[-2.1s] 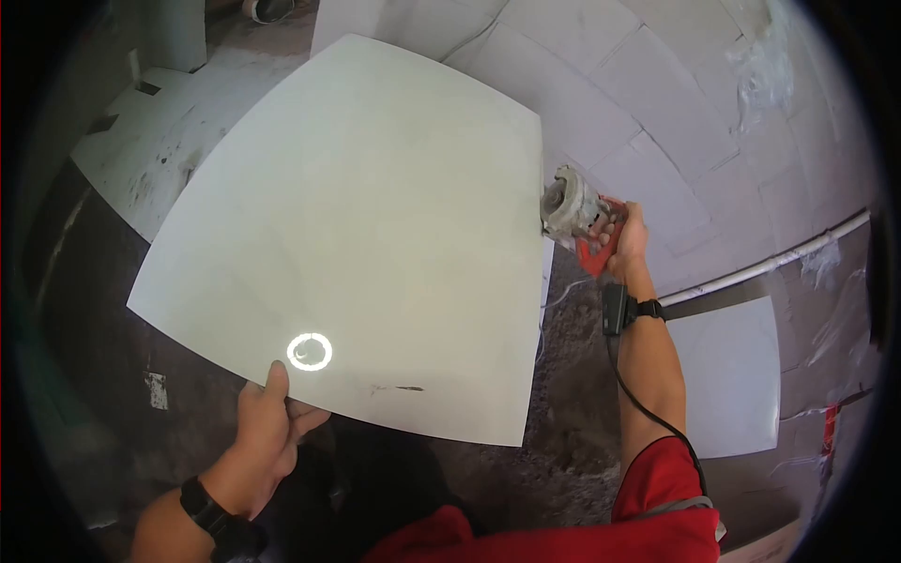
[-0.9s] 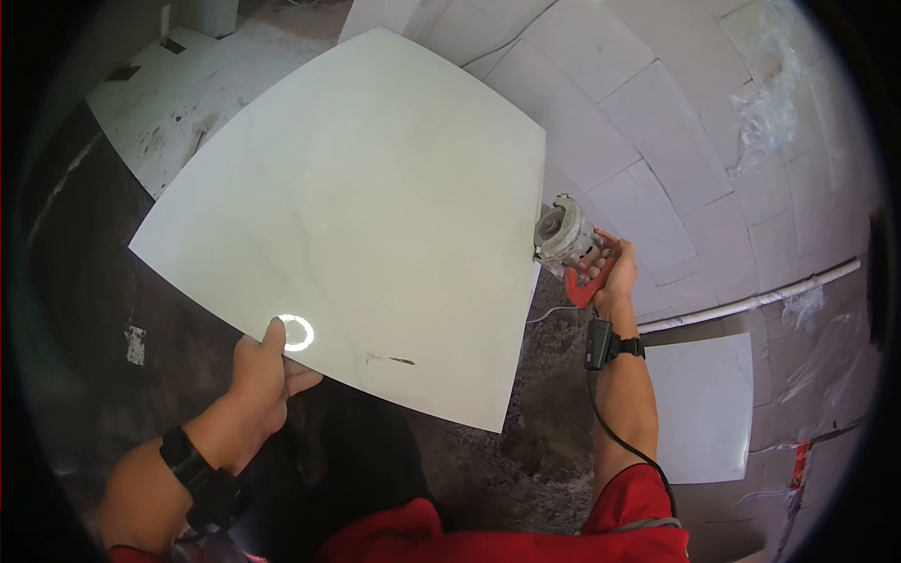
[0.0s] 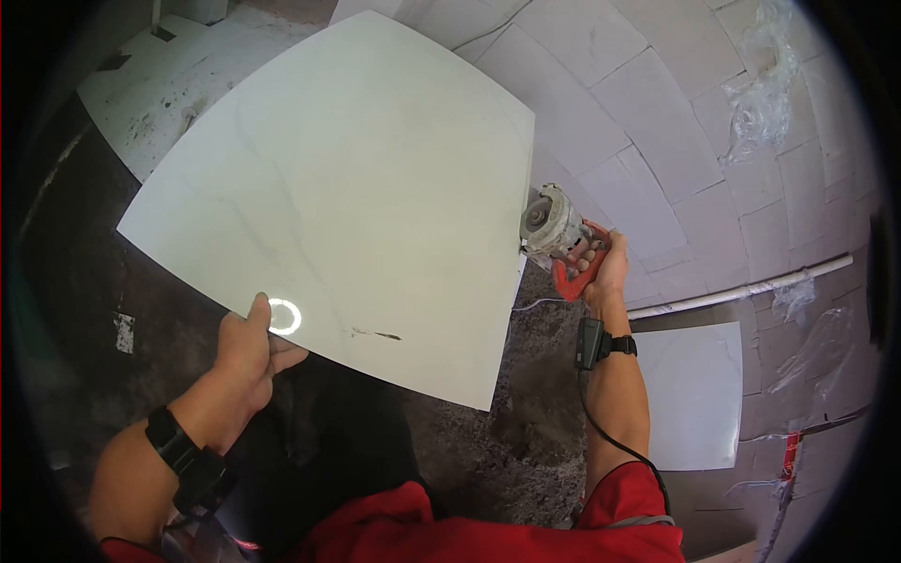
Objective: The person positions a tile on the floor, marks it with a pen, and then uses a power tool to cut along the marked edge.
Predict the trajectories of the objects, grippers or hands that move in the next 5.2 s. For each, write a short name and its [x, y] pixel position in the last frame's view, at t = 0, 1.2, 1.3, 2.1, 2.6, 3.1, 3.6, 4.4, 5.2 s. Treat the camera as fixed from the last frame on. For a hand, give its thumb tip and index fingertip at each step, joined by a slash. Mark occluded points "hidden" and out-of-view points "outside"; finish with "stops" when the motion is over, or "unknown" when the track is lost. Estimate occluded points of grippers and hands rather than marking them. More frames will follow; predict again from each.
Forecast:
large white marble-look tile: [367, 190] [373, 188] [373, 188] [376, 187] [379, 186] [381, 181] [382, 178] [393, 171] [407, 166]
red-handled electric tile cutter: [560, 236] [562, 247] [562, 248] [562, 260] [564, 271] [565, 283] [565, 294] [567, 309] [567, 321]
left hand: [264, 295]/[285, 308] [266, 290]/[287, 306] [265, 289]/[287, 306] [267, 286]/[287, 303] [267, 283]/[287, 299] [268, 283]/[288, 297] [268, 283]/[286, 298] [271, 280]/[290, 293] [273, 274]/[294, 284]
right hand: [613, 234]/[590, 227] [616, 244]/[601, 257] [617, 245]/[602, 258] [619, 258]/[603, 273] [623, 270]/[605, 282] [623, 284]/[604, 293] [624, 295]/[603, 300] [628, 306]/[607, 314] [627, 319]/[604, 310]

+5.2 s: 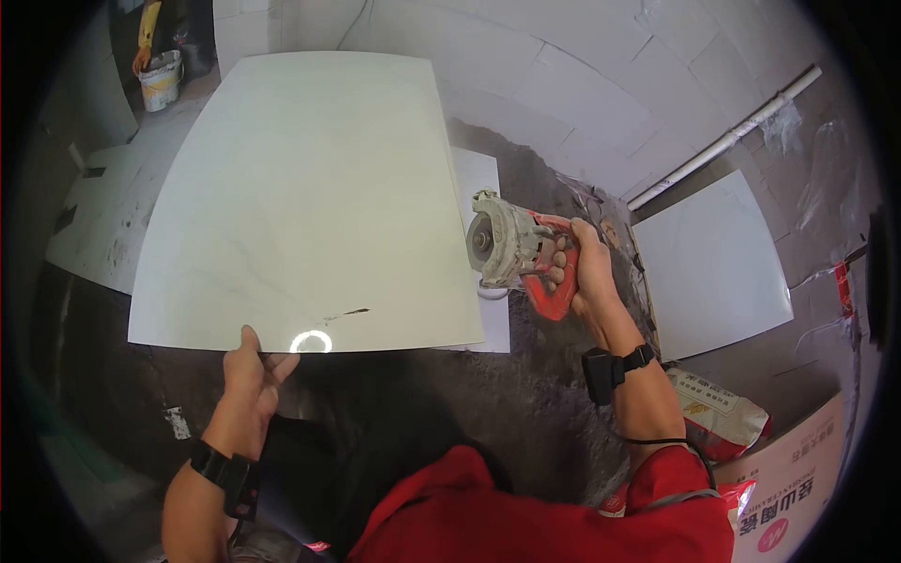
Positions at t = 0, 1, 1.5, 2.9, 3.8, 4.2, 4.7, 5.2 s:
large white marble-look tile: [315, 190] [312, 171] [313, 166] stops
red-handled electric tile cutter: [518, 252] [534, 249] [539, 254] [543, 285] [547, 179] [531, 97] [483, 56] [460, 41]
left hand: [247, 325]/[271, 326] [254, 311]/[278, 312] [257, 306]/[280, 305] [263, 301]/[286, 300] [270, 297]/[269, 315] [230, 251]/[216, 217] [283, 169]/[265, 124] [289, 165]/[265, 124]
right hand: [578, 223]/[551, 224] [593, 227]/[567, 229] [600, 230]/[584, 246] [605, 265]/[590, 282] [616, 175]/[598, 191] [600, 85]/[586, 104] [530, 46]/[513, 50] [492, 26]/[477, 31]

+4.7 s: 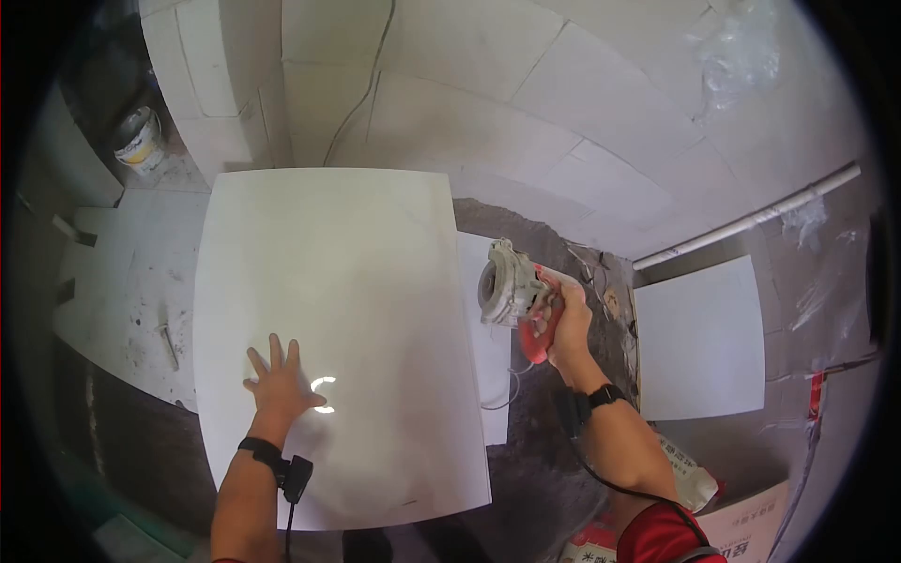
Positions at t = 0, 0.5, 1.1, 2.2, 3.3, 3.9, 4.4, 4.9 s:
red-handled electric tile cutter: [517, 293] [493, 240] [484, 238] [481, 242] [476, 239] [470, 244] [474, 254] [473, 254]
right hand: [569, 289]/[550, 286] [531, 226]/[513, 225] [523, 221]/[508, 221] [519, 220]/[501, 223] [510, 210]/[495, 219] [505, 215]/[492, 226] [511, 225]/[501, 239] [512, 229]/[504, 245]

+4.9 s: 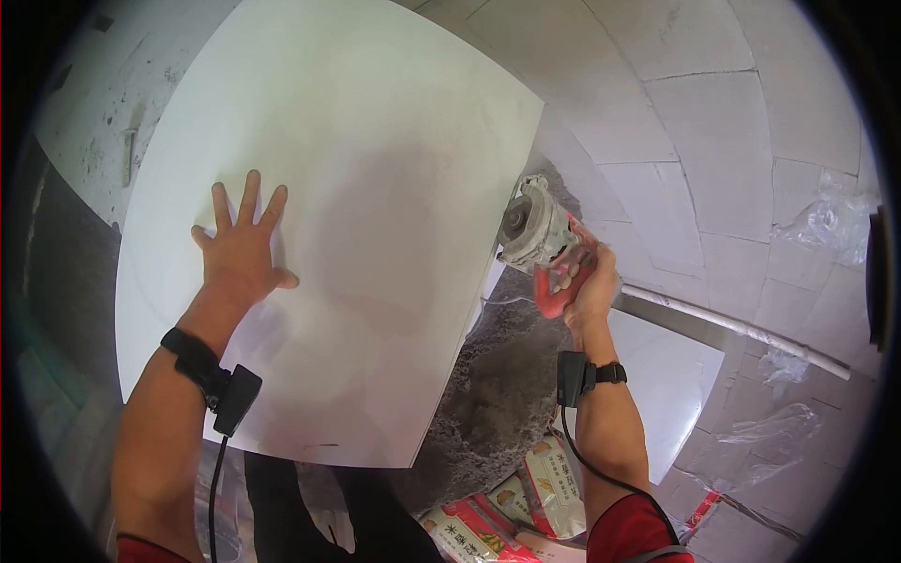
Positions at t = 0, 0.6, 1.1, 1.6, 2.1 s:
red-handled electric tile cutter: [543, 238] [538, 250] stops
right hand: [601, 245]/[581, 253] [602, 256]/[580, 265] [600, 260]/[578, 267] [597, 260]/[573, 266] [593, 270]/[571, 272]

